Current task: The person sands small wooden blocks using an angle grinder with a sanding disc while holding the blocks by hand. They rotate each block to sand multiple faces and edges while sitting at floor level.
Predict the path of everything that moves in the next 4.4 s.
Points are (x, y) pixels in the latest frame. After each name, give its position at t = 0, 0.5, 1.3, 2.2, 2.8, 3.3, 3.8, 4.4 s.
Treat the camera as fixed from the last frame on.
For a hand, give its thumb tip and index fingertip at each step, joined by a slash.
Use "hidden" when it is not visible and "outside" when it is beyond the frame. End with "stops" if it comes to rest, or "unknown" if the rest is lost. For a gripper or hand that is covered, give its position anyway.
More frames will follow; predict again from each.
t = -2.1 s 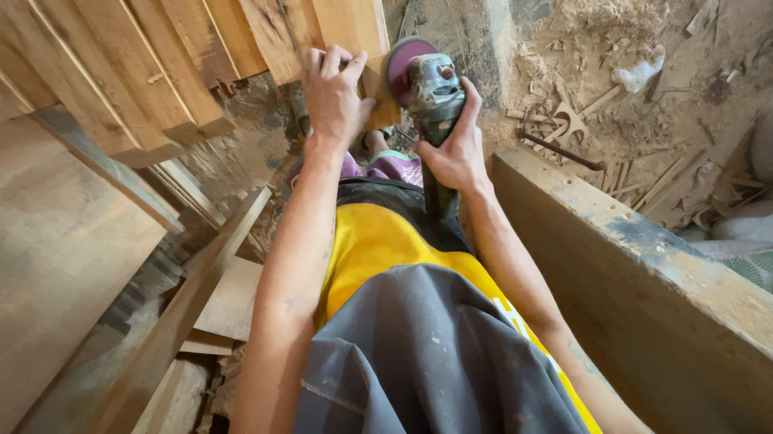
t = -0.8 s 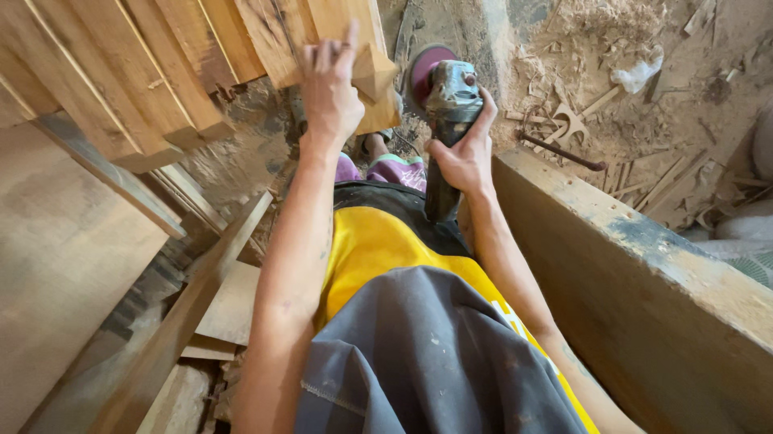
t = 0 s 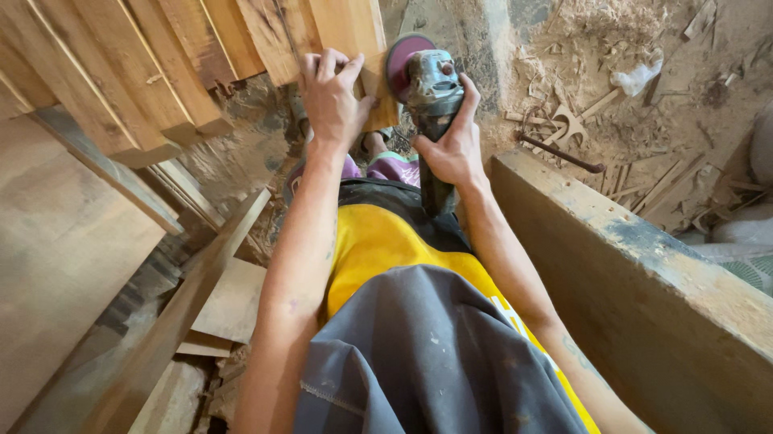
angle grinder with purple sanding disc: (435, 106) (434, 104) (452, 106) (440, 108) (457, 130) (445, 126) (449, 121) (447, 142)
left hand: (371, 99)/(361, 58) (369, 99)/(360, 58) (383, 99)/(337, 59) (375, 100)/(365, 65) (370, 100)/(370, 57) (367, 98)/(369, 61) (354, 90)/(369, 66) (354, 97)/(381, 67)
right hand: (421, 137)/(467, 73) (421, 137)/(468, 72) (434, 133)/(487, 75) (426, 137)/(473, 75) (463, 130)/(444, 123) (449, 121)/(427, 130) (449, 116)/(429, 120) (446, 132)/(433, 128)

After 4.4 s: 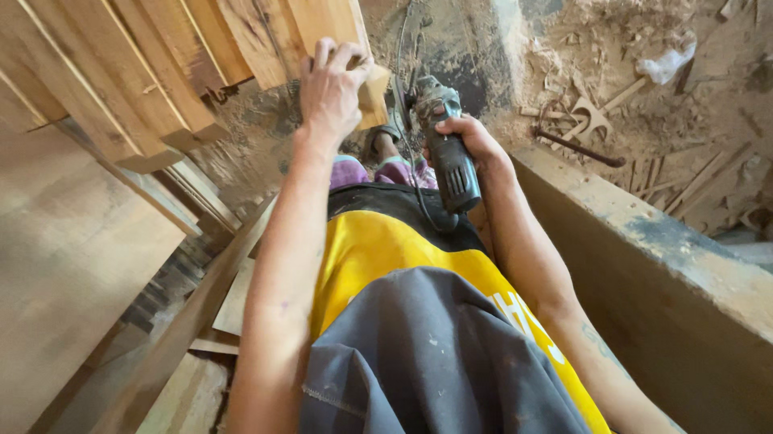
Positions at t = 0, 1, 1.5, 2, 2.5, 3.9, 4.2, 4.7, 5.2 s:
angle grinder with purple sanding disc: (444, 135) (437, 129) (439, 134) (444, 132) (446, 95) (439, 114) (438, 115) (456, 126) (438, 138)
left hand: (346, 93)/(370, 62) (353, 101)/(359, 72) (354, 106)/(357, 73) (360, 107)/(358, 68) (354, 99)/(363, 60) (367, 101)/(365, 72) (369, 102)/(365, 72) (370, 104)/(367, 68) (357, 96)/(369, 73)
right hand: (441, 124)/(431, 121) (438, 124)/(428, 114) (439, 128)/(427, 117) (438, 127)/(433, 118) (436, 125)/(477, 73) (423, 136)/(469, 91) (422, 141)/(468, 95) (448, 137)/(463, 110) (442, 133)/(435, 114)

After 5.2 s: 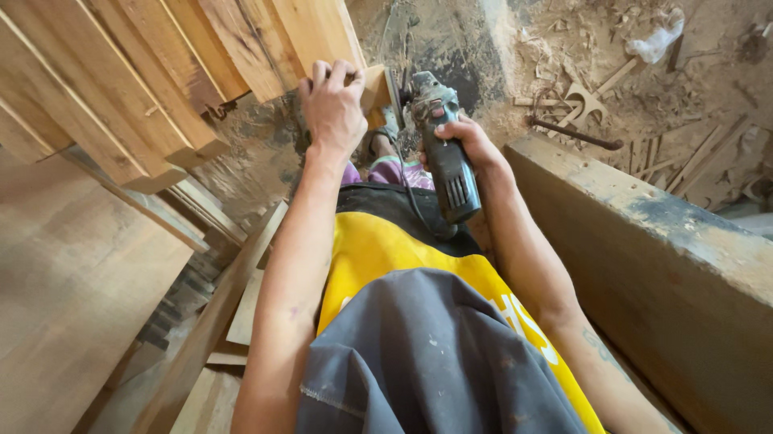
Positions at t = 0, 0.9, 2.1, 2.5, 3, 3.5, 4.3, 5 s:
angle grinder with purple sanding disc: (440, 135) (449, 151) (436, 134) (438, 140) (478, 128) (488, 132) (471, 122) (452, 136)
small pyramid-topped wooden block: (374, 88) (374, 90) (365, 89) (363, 89) (372, 114) (381, 134) hidden hidden
left hand: (354, 101)/(364, 77) (357, 106)/(370, 73) (351, 108)/(355, 78) (359, 111)/(350, 74) (374, 130)/(371, 94) (381, 126)/(381, 105) outside outside
right hand: (442, 130)/(434, 111) (446, 143)/(433, 153) (437, 125)/(421, 116) (438, 131)/(426, 125) (485, 119)/(463, 119) (499, 118)/(473, 110) (481, 116)/(463, 101) (472, 154)/(443, 117)

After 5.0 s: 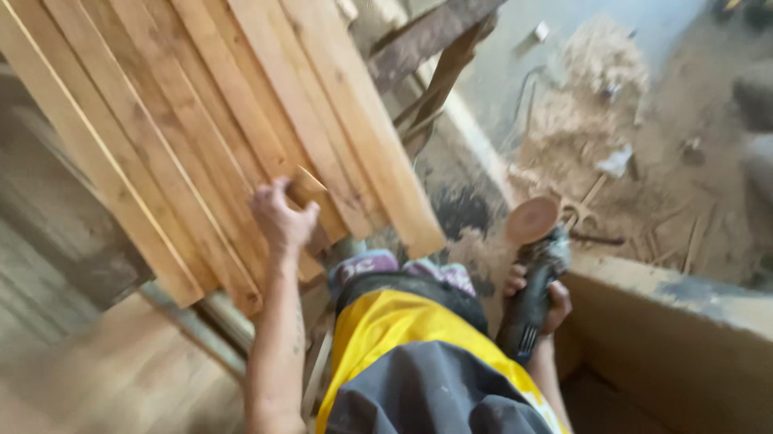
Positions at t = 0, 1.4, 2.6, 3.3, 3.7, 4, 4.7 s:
angle grinder with purple sanding disc: (535, 275) (515, 251) (510, 247) (512, 247) (531, 250) (533, 247) (509, 249)
small pyramid-topped wooden block: (306, 189) (472, 249) (476, 242) (477, 245) (470, 248) (470, 244) (477, 243)
left hand: (315, 202)/(287, 180) (457, 253)/(442, 230) (460, 252)/(447, 229) (458, 255)/(447, 230) (440, 245)/(427, 215) (454, 250)/(432, 231) (456, 249)/(446, 226)
right hand: (557, 287)/(523, 261) (512, 272)/(534, 221) (506, 267)/(525, 219) (507, 264)/(528, 217) (524, 268)/(552, 222) (526, 269)/(554, 222) (504, 267)/(526, 219)

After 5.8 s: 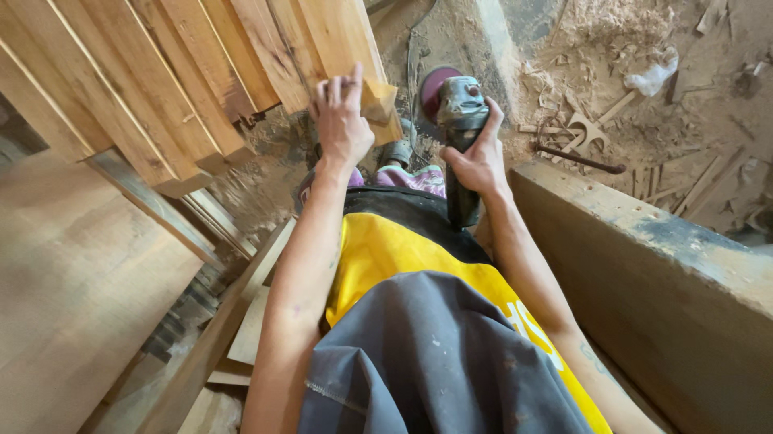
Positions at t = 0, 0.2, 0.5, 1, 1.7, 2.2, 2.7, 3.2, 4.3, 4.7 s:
angle grinder with purple sanding disc: (461, 128) (465, 127) (446, 123) (443, 124) (461, 131) (451, 123) (431, 130) (426, 131) (437, 127) (424, 130)
left hand: (366, 118)/(356, 68) (391, 119)/(350, 98) (378, 125)/(365, 87) (377, 129)/(364, 93) (364, 125)/(363, 82) (377, 129)/(358, 95) (371, 126)/(360, 96) (365, 127)/(359, 95) stops
right hand: (447, 150)/(492, 96) (449, 148)/(495, 93) (435, 150)/(475, 89) (434, 149)/(470, 89) (450, 150)/(490, 91) (439, 152)/(478, 87) (425, 155)/(456, 91) (421, 155)/(448, 90) (430, 157)/(461, 89) (421, 158)/(445, 91)

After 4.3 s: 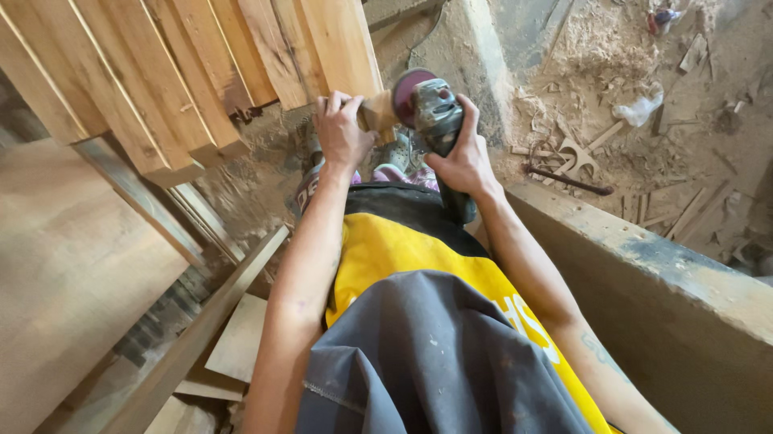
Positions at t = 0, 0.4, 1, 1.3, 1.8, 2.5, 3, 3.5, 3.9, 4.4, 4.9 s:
angle grinder with purple sanding disc: (438, 129) (426, 131) (456, 126) (455, 124) (447, 124) (433, 125) (454, 122) (440, 124) (427, 127) (444, 126) (450, 123)
left hand: (375, 132)/(363, 100) (370, 132)/(363, 99) (389, 136)/(349, 109) (349, 115)/(364, 81) (382, 130)/(364, 95) (374, 127)/(363, 96) (383, 131)/(355, 127) (373, 133)/(359, 95) (365, 131)/(361, 95) (381, 136)/(359, 96) (370, 137)/(365, 88)
right hand: (430, 157)/(463, 94) (422, 158)/(448, 94) (444, 148)/(481, 91) (444, 150)/(483, 93) (437, 150)/(473, 89) (427, 150)/(456, 90) (443, 147)/(480, 90) (431, 151)/(463, 90) (420, 154)/(449, 91) (435, 151)/(470, 93) (439, 150)/(478, 93)

